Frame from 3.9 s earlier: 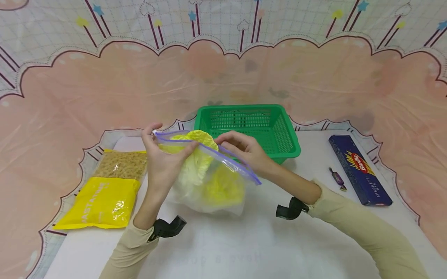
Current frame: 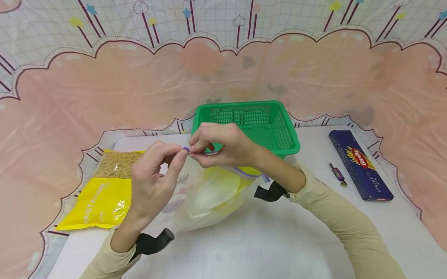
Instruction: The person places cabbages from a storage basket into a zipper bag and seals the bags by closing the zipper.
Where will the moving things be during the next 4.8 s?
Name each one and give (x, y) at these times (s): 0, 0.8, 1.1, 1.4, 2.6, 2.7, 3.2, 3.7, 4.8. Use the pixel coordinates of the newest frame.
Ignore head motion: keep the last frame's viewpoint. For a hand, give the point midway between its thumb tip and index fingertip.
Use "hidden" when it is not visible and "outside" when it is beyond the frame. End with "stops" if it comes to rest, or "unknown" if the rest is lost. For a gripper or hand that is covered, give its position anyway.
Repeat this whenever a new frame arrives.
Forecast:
clear zipper bag with cabbages: (207, 190) (198, 191) (197, 193) (197, 193) (191, 194) (191, 195) (192, 199) (191, 197) (185, 200)
left hand: (181, 154) (178, 153) (182, 155) (179, 155) (162, 152) (162, 152) (164, 150) (163, 153) (152, 167)
right hand: (190, 155) (191, 154) (191, 159) (190, 161) (195, 156) (196, 157) (195, 155) (199, 161) (208, 165)

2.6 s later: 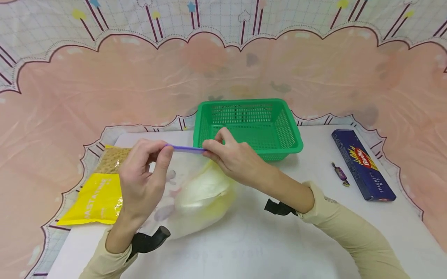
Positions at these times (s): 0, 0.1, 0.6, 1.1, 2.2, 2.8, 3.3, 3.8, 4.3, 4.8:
clear zipper bag with cabbages: (195, 192) (194, 193) (195, 197) (195, 195) (189, 198) (186, 197) (183, 200) (182, 201) (181, 199) (182, 197)
left hand: (167, 149) (166, 150) (168, 147) (167, 150) (157, 164) (150, 164) (145, 167) (143, 168) (143, 163) (145, 161)
right hand: (199, 154) (200, 154) (199, 153) (203, 159) (212, 163) (216, 167) (217, 170) (217, 171) (215, 166) (215, 164)

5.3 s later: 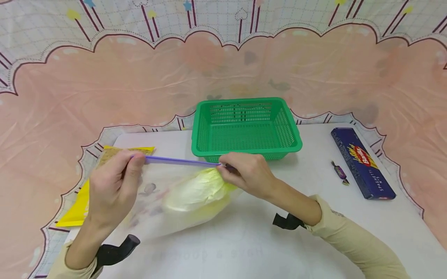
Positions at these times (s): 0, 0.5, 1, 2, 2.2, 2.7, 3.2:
clear zipper bag with cabbages: (180, 196) (176, 195) (172, 195) (170, 196) stops
left hand: (140, 158) (129, 157) (121, 158) (115, 157) (115, 156) (109, 156) (105, 155)
right hand: (216, 167) (223, 167) (222, 166) (224, 166) (226, 167) (231, 168) (235, 167)

